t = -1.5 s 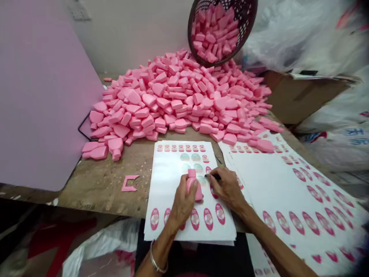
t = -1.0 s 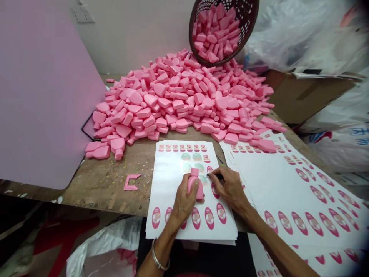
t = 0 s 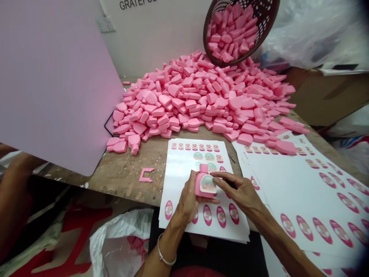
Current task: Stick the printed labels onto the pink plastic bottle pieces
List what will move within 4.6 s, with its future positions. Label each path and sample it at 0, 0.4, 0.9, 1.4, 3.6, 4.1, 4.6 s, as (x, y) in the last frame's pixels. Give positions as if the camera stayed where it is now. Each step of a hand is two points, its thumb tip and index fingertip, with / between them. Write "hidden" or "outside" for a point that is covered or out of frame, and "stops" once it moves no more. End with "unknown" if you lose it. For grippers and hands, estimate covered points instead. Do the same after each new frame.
pink plastic bottle: hidden hidden hidden hidden (212, 160) (190, 184) (192, 180)
small black tweezers: (227, 182) (226, 183) (226, 183) (226, 185) (230, 153) (212, 175) (212, 176)
left hand: (194, 170)/(209, 172) (193, 169)/(211, 172) (192, 169)/(209, 171) (192, 171)/(209, 172) (183, 208)/(177, 181) (195, 179)/(196, 180) (196, 174)/(196, 175)
right hand: (213, 179)/(210, 175) (212, 180)/(209, 176) (212, 180)/(209, 175) (211, 181)/(209, 177) (224, 160)/(223, 158) (210, 174)/(209, 175) (209, 175)/(209, 177)

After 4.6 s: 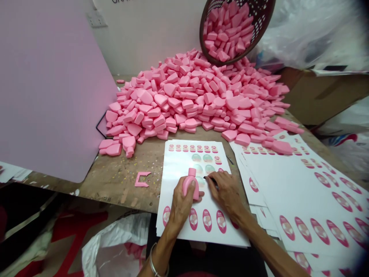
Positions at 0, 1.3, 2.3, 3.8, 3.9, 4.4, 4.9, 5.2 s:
pink plastic bottle: (191, 185) (189, 186) (188, 186) (157, 229) hidden hidden hidden hidden
pink plastic bottle: (229, 135) (229, 135) (229, 135) (229, 135) (229, 135) (224, 135) (188, 189) (191, 175)
pale green printed label: (201, 182) (200, 184) (189, 189) (157, 236) hidden hidden hidden hidden
small black tweezers: (211, 179) (219, 182) (207, 186) (207, 161) (229, 146) (223, 141) (217, 168) (211, 165)
left hand: (195, 179)/(196, 179) (179, 178)/(192, 181) (174, 178)/(190, 174) (169, 233)/(169, 218) unknown
right hand: (208, 179)/(208, 180) (207, 179)/(204, 174) (196, 186)/(195, 180) (196, 170)/(200, 156) (220, 149)/(221, 143) (227, 147)/(216, 138) (216, 168)/(212, 169) (208, 165)/(208, 165)

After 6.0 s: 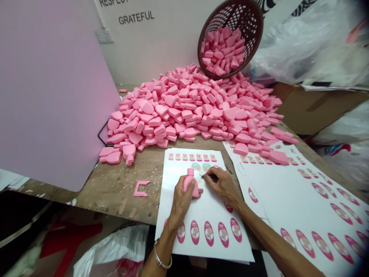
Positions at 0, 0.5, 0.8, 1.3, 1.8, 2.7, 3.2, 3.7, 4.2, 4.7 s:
pink plastic bottle: (191, 185) (190, 183) (190, 184) (190, 186) (191, 186) (202, 198) hidden hidden hidden hidden
pink plastic bottle: (241, 148) (241, 148) (241, 148) (241, 148) (241, 148) (241, 148) (236, 155) (230, 163) (203, 186) (206, 181)
pale green printed label: (198, 177) (198, 178) (196, 182) (192, 188) (192, 189) (202, 199) hidden hidden hidden hidden
small black tweezers: (210, 176) (212, 175) (213, 181) (209, 185) (209, 186) (206, 176) (256, 147) (244, 168) (226, 174) (224, 177)
left hand: (196, 178)/(194, 179) (195, 177)/(193, 177) (182, 176)/(194, 176) (180, 176)/(196, 177) (179, 176)/(196, 176) (212, 210)/(207, 192) unknown
right hand: (207, 175)/(207, 178) (203, 173)/(208, 175) (203, 178)/(199, 174) (199, 184)/(196, 180) (200, 184)/(195, 180) (197, 194)/(200, 165) (244, 147)/(255, 147) (226, 172)/(235, 163) (223, 172)/(223, 173) (218, 175)/(221, 179)

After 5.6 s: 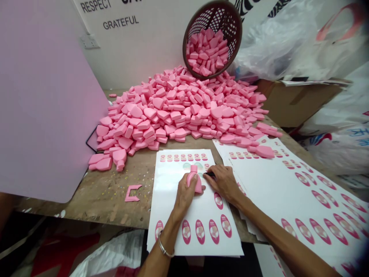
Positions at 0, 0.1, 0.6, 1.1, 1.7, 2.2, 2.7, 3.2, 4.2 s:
pink plastic bottle: (194, 181) (194, 181) (194, 181) (194, 180) (193, 180) (191, 185) (189, 185) (188, 186) (186, 188)
pale green printed label: (201, 178) (201, 178) (201, 178) (201, 178) (203, 179) (194, 187) (191, 188) stops
small black tweezers: (209, 174) (210, 175) (210, 174) (212, 173) (215, 176) (214, 183) (211, 184) stops
left hand: (197, 174)/(198, 177) (197, 174)/(199, 176) (196, 174)/(198, 176) (196, 174)/(198, 175) (194, 172)/(197, 174) (178, 173)/(196, 175) (175, 174)/(195, 175) stops
right hand: (206, 174)/(208, 175) (204, 175)/(208, 175) (206, 173)/(208, 174) (209, 172)/(209, 174) (208, 176)/(213, 176) (201, 182)/(197, 174) (198, 182)/(195, 177) (197, 182)/(194, 177) (195, 183)/(192, 179)

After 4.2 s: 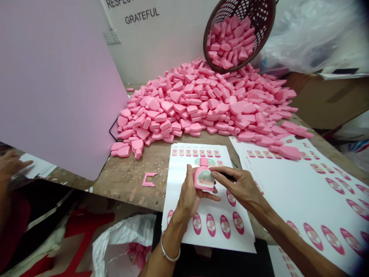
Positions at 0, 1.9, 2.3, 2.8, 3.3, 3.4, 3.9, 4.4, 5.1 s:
pink plastic bottle: (289, 152) (253, 164) (193, 181) (205, 162) stops
small black tweezers: (226, 176) (273, 172) (232, 164) (221, 159) (222, 158) (222, 159) (222, 160) (219, 159) (218, 160)
left hand: (190, 164)/(210, 167) (214, 208)/(214, 201) (198, 174)/(199, 177) (210, 156)/(208, 160) (209, 156)/(208, 160) stops
right hand: (212, 173)/(208, 170) (252, 173)/(258, 167) (223, 166)/(221, 168) (219, 159)/(219, 161) (219, 157)/(218, 158) (219, 158)/(218, 160) (216, 159)/(218, 160) stops

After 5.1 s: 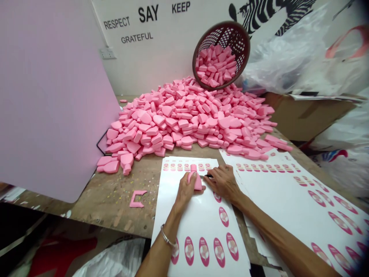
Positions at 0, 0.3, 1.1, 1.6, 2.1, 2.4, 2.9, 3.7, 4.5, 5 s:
pink plastic bottle: (195, 179) (195, 179) (196, 181) (193, 187) (191, 187) (191, 188) (190, 188) (188, 189) (186, 204) hidden
pale green printed label: (203, 177) (204, 177) (203, 181) (194, 192) (192, 192) (191, 192) (190, 193) (189, 194) (187, 209) hidden
small black tweezers: (209, 176) (212, 173) (221, 180) (214, 188) (210, 188) (209, 188) (209, 188) (207, 189) (198, 188) (188, 141)
left hand: (197, 172)/(198, 175) (197, 172)/(198, 175) (189, 171)/(200, 176) (182, 176)/(201, 182) (180, 176)/(198, 182) (180, 177)/(197, 183) (179, 177)/(196, 184) (177, 178)/(197, 185) (205, 218)/(199, 197) unknown
right hand: (206, 177)/(208, 177) (209, 173)/(210, 174) (208, 179)/(206, 174) (200, 187)/(198, 181) (198, 187)/(196, 182) (197, 187)/(196, 183) (196, 188)/(195, 182) (195, 189)/(194, 183) (184, 199)/(186, 179) (189, 145)/(187, 138)

